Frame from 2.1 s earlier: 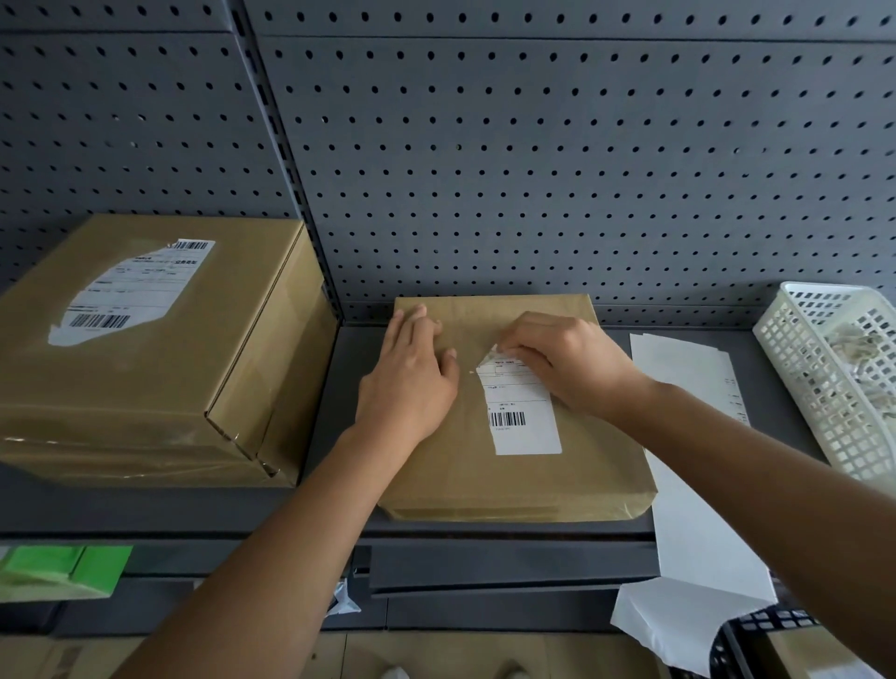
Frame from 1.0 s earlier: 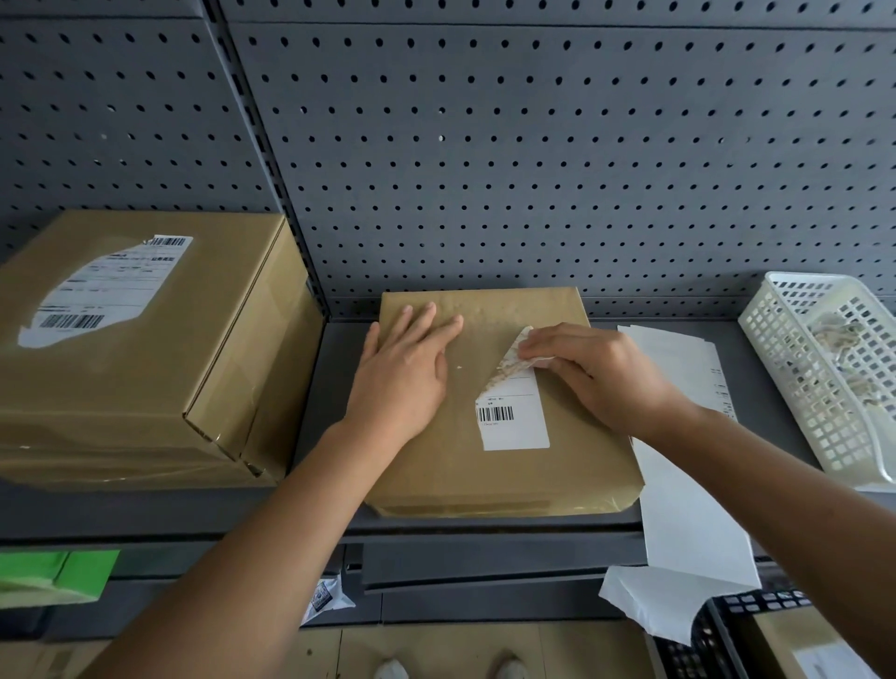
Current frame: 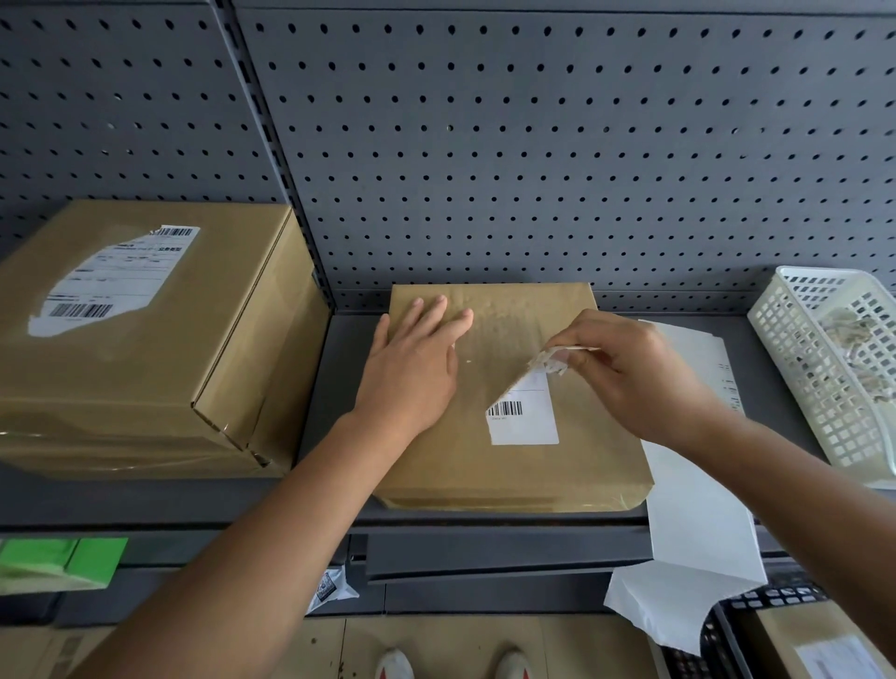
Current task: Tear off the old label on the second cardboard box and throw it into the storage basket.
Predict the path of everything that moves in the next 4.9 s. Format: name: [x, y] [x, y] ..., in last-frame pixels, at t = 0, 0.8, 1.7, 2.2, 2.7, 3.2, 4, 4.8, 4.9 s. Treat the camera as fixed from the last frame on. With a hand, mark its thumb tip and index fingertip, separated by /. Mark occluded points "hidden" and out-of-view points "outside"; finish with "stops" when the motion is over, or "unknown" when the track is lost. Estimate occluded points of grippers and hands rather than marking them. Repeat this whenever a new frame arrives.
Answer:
torn old shipping label: [526, 399] [519, 380] [517, 376] [509, 381] [514, 374] [500, 374] [527, 390] [543, 401] [546, 399]
left hand: [444, 337]/[464, 300] [447, 341]/[466, 301] [453, 340]/[463, 302] [456, 343]/[468, 299] [468, 344]/[466, 301] [470, 348]/[470, 300] [476, 339]/[469, 304] stops
right hand: [557, 350]/[542, 356] [501, 313]/[501, 319] [525, 348]/[535, 365] [516, 352]/[520, 367] [526, 382]/[526, 364] [507, 363]/[502, 353] [548, 360]/[527, 352] [558, 367]/[539, 369] [553, 365]/[543, 372]

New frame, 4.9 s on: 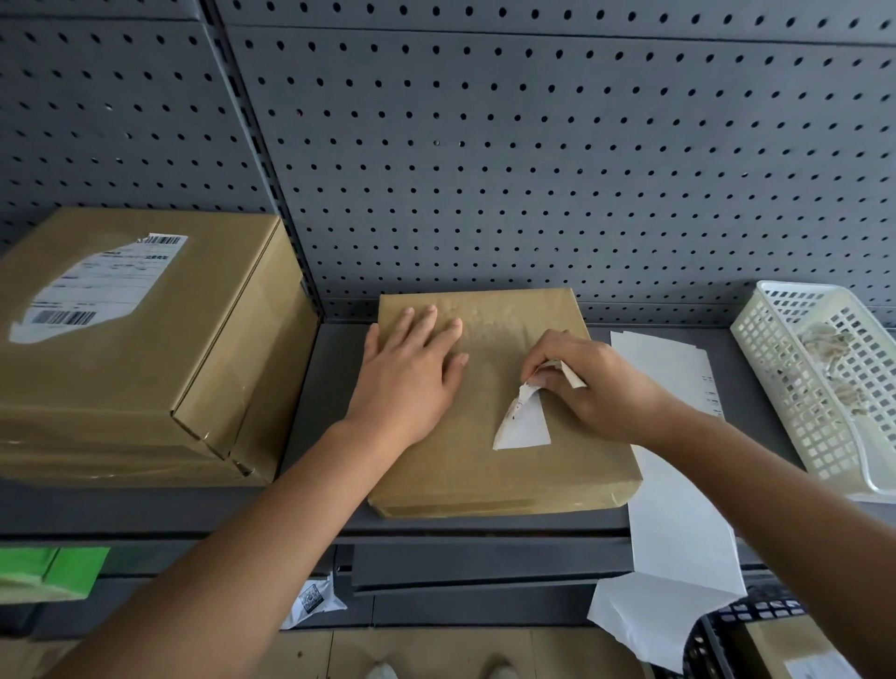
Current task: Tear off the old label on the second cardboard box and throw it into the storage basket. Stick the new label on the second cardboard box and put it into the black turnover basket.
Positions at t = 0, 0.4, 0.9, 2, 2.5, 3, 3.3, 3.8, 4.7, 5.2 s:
torn old shipping label: [528, 410] [599, 333] [566, 333] outside hidden hidden hidden hidden hidden hidden
white label backing strip: [675, 497] [675, 497] [675, 497] [675, 497] [675, 497] [675, 497] [675, 497] [667, 455] [699, 474] [699, 438]
left hand: [459, 352]/[454, 316] [459, 352]/[454, 316] [461, 354]/[474, 333] [630, 380]/[642, 362] [631, 380]/[635, 371] [625, 382]/[634, 370] [627, 374]/[639, 365] [639, 370]/[656, 363] [712, 404]/[724, 390] [674, 347]/[694, 374]
right hand: [536, 376]/[525, 382] [645, 331]/[595, 312] [552, 342]/[556, 320] outside [854, 355]/[839, 357] [837, 375]/[822, 368] [858, 335]/[839, 317] [696, 555]/[674, 524] [758, 389]/[730, 382] [826, 403]/[820, 323]

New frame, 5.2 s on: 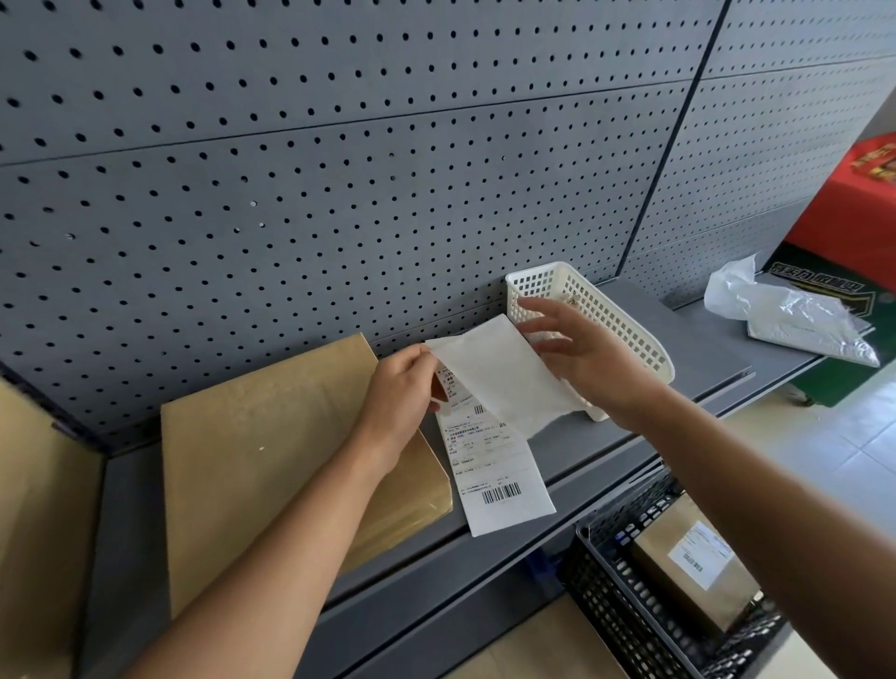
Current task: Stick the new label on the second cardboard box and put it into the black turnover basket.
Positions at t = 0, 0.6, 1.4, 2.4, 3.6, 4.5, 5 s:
white label backing strip: [493, 420] [486, 420] [483, 428] [484, 435] [469, 415] [487, 482] [509, 420]
new white shipping label: hidden [490, 357] [464, 364] [462, 368] [505, 387] [502, 374] [477, 310]
left hand: [433, 359]/[455, 375] [438, 352]/[449, 362] [435, 335]/[442, 345] [432, 337]/[435, 342] [447, 316]/[443, 307] [443, 373]/[462, 386] [476, 381]/[464, 369]
right hand: [548, 361]/[519, 306] [481, 299]/[479, 308] [449, 347]/[444, 328] [450, 353]/[443, 337] [512, 262]/[516, 256] [515, 227]/[498, 205] [494, 238]/[479, 215]

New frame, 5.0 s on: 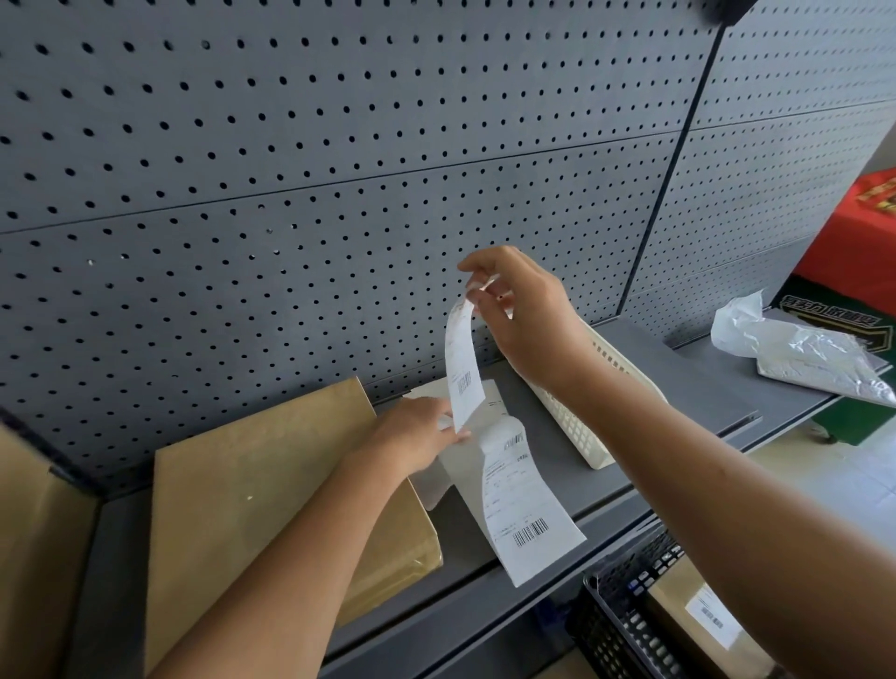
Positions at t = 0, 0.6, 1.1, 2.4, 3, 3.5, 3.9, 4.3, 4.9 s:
white label backing strip: [501, 469] [472, 457] stops
new white shipping label: [463, 361] [373, 367] [265, 395] [267, 506] [266, 512] [271, 504] [254, 510] [250, 511] [235, 513]
left hand: [468, 429]/[457, 414] [367, 340]/[366, 335] [217, 378]/[231, 378] [232, 492]/[196, 475] [246, 487]/[239, 440] [232, 493]/[210, 446] [241, 513]/[234, 459] [226, 530]/[214, 474] [235, 617]/[238, 526]
right hand: [480, 291]/[465, 269] [387, 296]/[376, 278] [307, 348]/[308, 356] [297, 467]/[296, 445] [269, 481]/[258, 449] [288, 472]/[293, 425] [255, 510]/[248, 461] [263, 532]/[273, 465] [251, 609]/[249, 535]

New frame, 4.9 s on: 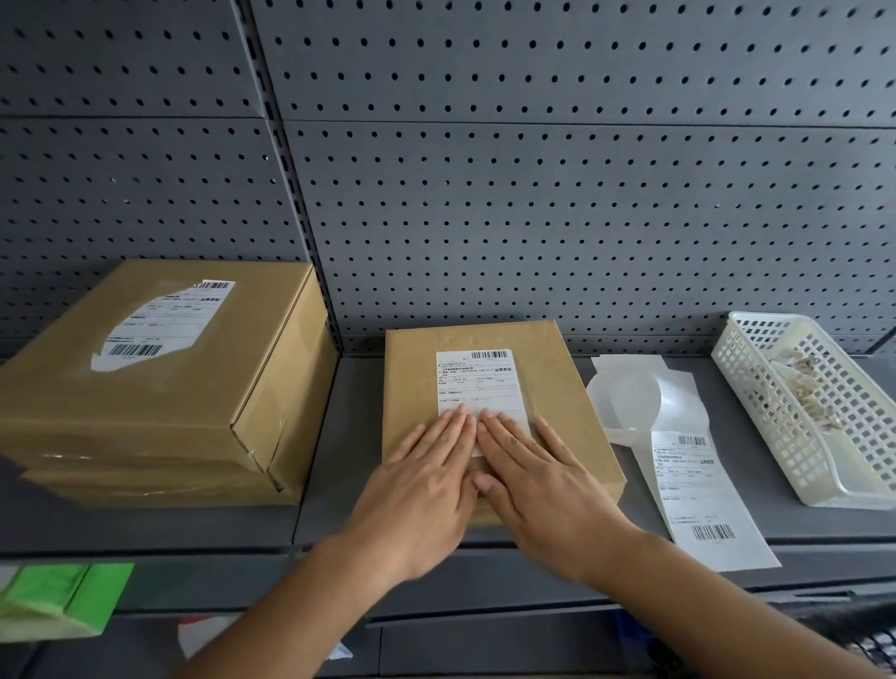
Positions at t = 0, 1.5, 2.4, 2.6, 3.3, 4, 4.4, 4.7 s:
flat brown cardboard box: [490, 417] [479, 420] outside outside outside outside outside outside
new white shipping label: [480, 395] [472, 402] outside outside outside outside outside outside
left hand: [478, 471]/[475, 407] [428, 441]/[396, 392] outside outside outside outside [872, 660]/[867, 632] [854, 665]/[851, 637]
right hand: [481, 473]/[477, 418] [551, 428]/[569, 399] outside outside outside outside outside outside

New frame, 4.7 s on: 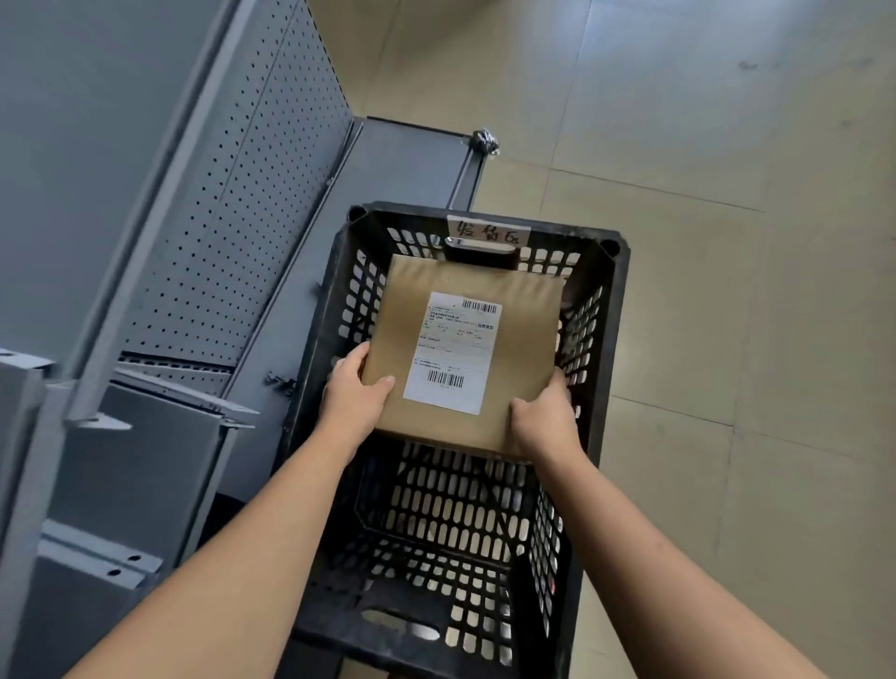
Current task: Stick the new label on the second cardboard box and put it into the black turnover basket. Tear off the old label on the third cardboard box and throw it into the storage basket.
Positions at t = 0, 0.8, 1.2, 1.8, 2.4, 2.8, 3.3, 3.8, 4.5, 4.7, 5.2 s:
flat brown cardboard box: [462, 356] [438, 375] [438, 375] [438, 375] hidden hidden hidden hidden hidden hidden hidden
left hand: [390, 375]/[370, 337] [386, 331]/[378, 302] [296, 12]/outside unknown
right hand: [519, 406]/[531, 373] [535, 359]/[537, 335] [644, 41]/[605, 18] unknown

